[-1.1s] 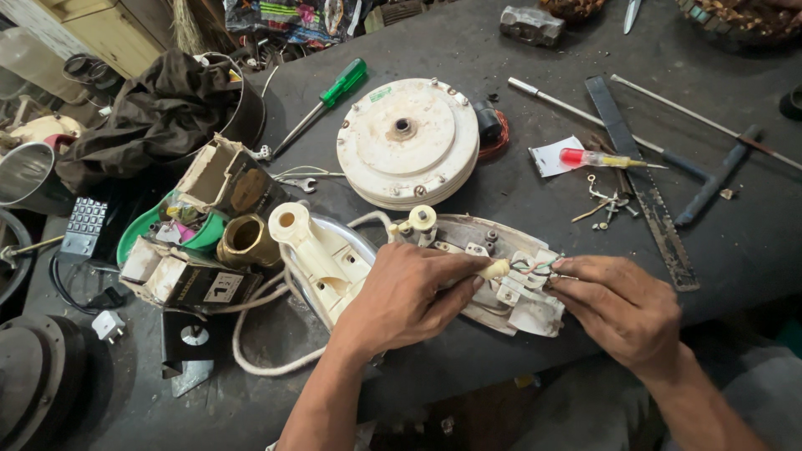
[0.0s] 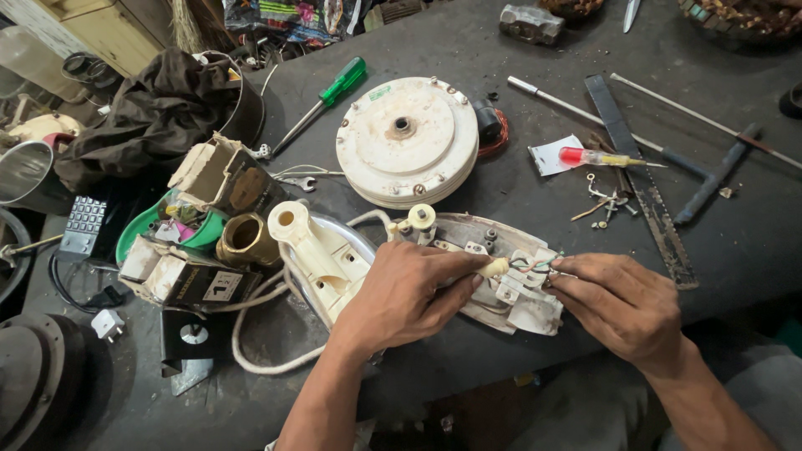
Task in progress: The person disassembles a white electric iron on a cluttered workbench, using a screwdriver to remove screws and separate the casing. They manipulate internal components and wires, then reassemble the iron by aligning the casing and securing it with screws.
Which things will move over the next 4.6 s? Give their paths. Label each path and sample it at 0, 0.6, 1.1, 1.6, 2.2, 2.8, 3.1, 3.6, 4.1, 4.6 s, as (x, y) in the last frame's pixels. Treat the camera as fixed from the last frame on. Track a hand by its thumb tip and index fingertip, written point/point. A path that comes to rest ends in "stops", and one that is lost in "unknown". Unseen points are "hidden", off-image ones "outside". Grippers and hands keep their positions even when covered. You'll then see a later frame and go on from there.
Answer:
white power cord with cream sleeve and wire ends: (497, 267) (498, 267) (498, 267) (498, 268) (497, 267) (495, 268) (501, 266) (573, 268) (599, 271) (554, 273)
left hand: (472, 280)/(485, 262) (473, 281)/(486, 262) (472, 280)/(485, 262) (473, 281)/(484, 261) (472, 281)/(486, 261) (469, 286)/(482, 264) (467, 284)/(474, 264) (461, 285)/(468, 268) (456, 288)/(469, 269) (458, 284)/(453, 283)
right hand: (552, 291)/(558, 280) (553, 289)/(559, 280) (552, 289)/(558, 280) (551, 289)/(560, 279) (551, 291)/(557, 280) (551, 287)/(557, 278) (565, 292)/(568, 281) (624, 298)/(626, 285) (649, 301)/(649, 289) (627, 302)/(626, 288)

